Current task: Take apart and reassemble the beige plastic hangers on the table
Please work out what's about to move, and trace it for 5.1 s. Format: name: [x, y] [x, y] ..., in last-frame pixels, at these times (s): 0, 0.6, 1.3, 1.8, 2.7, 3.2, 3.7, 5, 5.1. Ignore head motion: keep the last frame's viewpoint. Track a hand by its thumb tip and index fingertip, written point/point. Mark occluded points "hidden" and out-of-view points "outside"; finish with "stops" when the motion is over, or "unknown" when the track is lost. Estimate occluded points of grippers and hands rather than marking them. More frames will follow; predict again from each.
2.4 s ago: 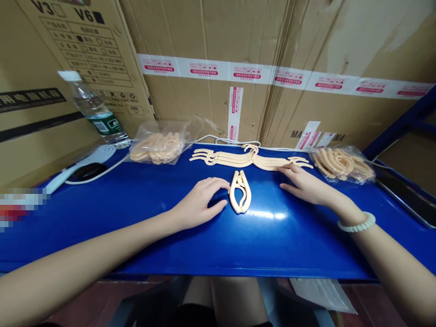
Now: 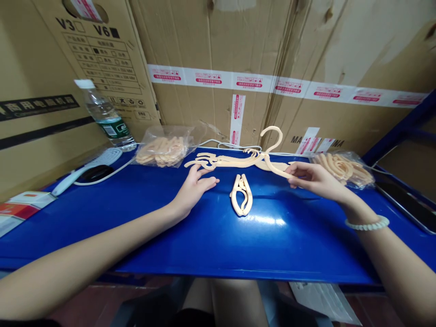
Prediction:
beige folding plastic hanger: [264, 156] [254, 167] [249, 163] [245, 160] [242, 204] [250, 202] [250, 194] [260, 194] [259, 194]
left hand: [215, 175]/[210, 164] [223, 185]/[227, 177] [221, 179]/[223, 174] [219, 176]/[221, 172] [232, 188]/[228, 174] [235, 202]/[237, 194] [237, 205]/[242, 183] [237, 237]/[248, 203] unknown
right hand: [287, 181]/[287, 178] [282, 189]/[278, 186] [287, 171]/[284, 169] [282, 174]/[278, 165] [259, 206]/[255, 200] [259, 206]/[246, 195] [262, 207]/[251, 193] [263, 208]/[255, 189] [263, 211]/[254, 189]

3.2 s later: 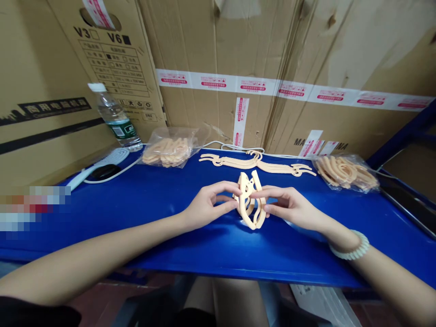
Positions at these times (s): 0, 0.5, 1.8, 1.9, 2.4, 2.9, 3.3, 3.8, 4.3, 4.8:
beige folding plastic hanger: [245, 194] [245, 194] [243, 194] [242, 193] [240, 190] stops
beige folding plastic hanger: [252, 203] [252, 196] [262, 195] [261, 195] [259, 193] [258, 192] stops
left hand: [238, 202]/[240, 195] [239, 206]/[245, 184] [239, 237]/[250, 204] unknown
right hand: [261, 207]/[249, 197] [264, 208]/[254, 195] [266, 210]/[257, 190] [265, 212]/[257, 190] [262, 212]/[255, 189] [260, 211]/[255, 187] [268, 205]/[262, 186] [268, 203]/[260, 192] stops

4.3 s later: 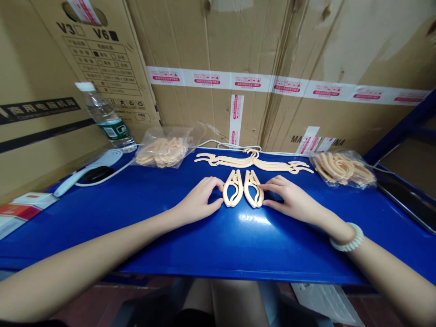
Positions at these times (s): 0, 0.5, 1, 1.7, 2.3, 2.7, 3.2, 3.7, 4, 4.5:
beige folding plastic hanger: [253, 163] [253, 163] [253, 163] [256, 164] [265, 153] [270, 146] [247, 165] [245, 167] [243, 165] [241, 163]
left hand: [221, 199]/[223, 193] [219, 198]/[222, 193] [217, 192]/[219, 188] [217, 192]/[220, 188] [219, 187]/[218, 183] [215, 176]/[211, 162] [220, 181]/[226, 176] [222, 184]/[225, 180] stops
right hand: [261, 202]/[256, 190] [263, 202]/[255, 188] [275, 188]/[269, 174] [287, 178]/[281, 169] [291, 172]/[295, 171] [292, 173]/[291, 171] [280, 185]/[275, 182] [291, 175]/[280, 172] [286, 177]/[274, 171] [283, 174]/[279, 161]

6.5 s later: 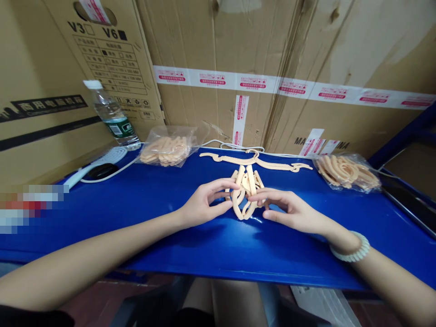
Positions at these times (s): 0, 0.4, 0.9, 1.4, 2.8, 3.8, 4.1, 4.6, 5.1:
beige folding plastic hanger: [245, 195] [278, 178] [274, 195] [269, 189] stops
left hand: [234, 203]/[238, 190] [230, 199]/[231, 186] [237, 240]/[253, 206] [236, 237]/[250, 206] [225, 198]/[231, 185] [224, 188]/[223, 182] stops
right hand: [262, 214]/[249, 200] [283, 184]/[277, 181] [278, 217]/[268, 193] [269, 208]/[265, 185] [275, 205]/[269, 187] [278, 197]/[272, 187] [279, 197]/[272, 191] [281, 192]/[276, 182] [282, 179]/[283, 162]

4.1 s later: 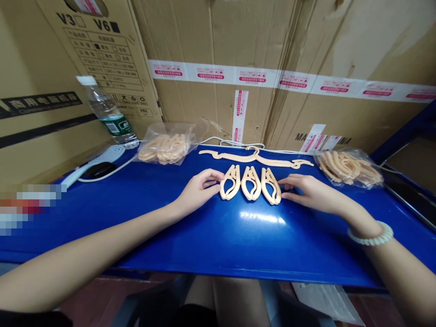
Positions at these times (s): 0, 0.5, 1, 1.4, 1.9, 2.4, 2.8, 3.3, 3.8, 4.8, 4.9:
beige folding plastic hanger: [255, 157] [255, 157] [255, 157] [258, 158] [262, 160] [265, 155] [282, 131] [255, 156] [251, 160] [249, 157] [249, 162]
left hand: [224, 185]/[223, 180] [222, 183]/[223, 179] [223, 185]/[224, 181] [224, 185]/[224, 181] [223, 184]/[224, 180] [222, 183]/[224, 179] [218, 178]/[215, 162] [223, 179]/[220, 159] [221, 175]/[224, 166] [220, 174]/[221, 166] [219, 174]/[220, 167]
right hand: [280, 194]/[273, 188] [282, 189]/[277, 179] [283, 176]/[284, 159] [284, 175]/[282, 163] [290, 172]/[285, 166] [295, 169]/[297, 169] [303, 160]/[308, 160] [288, 174]/[288, 172] [291, 173]/[282, 173] [288, 174]/[283, 162] [289, 173]/[283, 162]

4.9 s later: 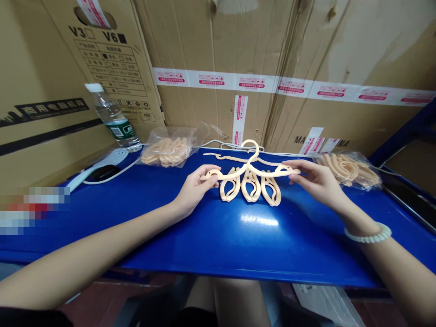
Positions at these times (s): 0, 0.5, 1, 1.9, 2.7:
beige folding plastic hanger: [248, 164] [249, 210] [243, 200] [249, 190] [248, 192]
left hand: [220, 176]/[221, 169] [231, 187]/[228, 175] [233, 190]/[230, 172] [236, 208]/[245, 179] [238, 217]/[247, 179]
right hand: [287, 175]/[282, 164] [272, 187]/[282, 178] [260, 209]/[250, 203] [262, 207]/[251, 189] [263, 216]/[249, 196]

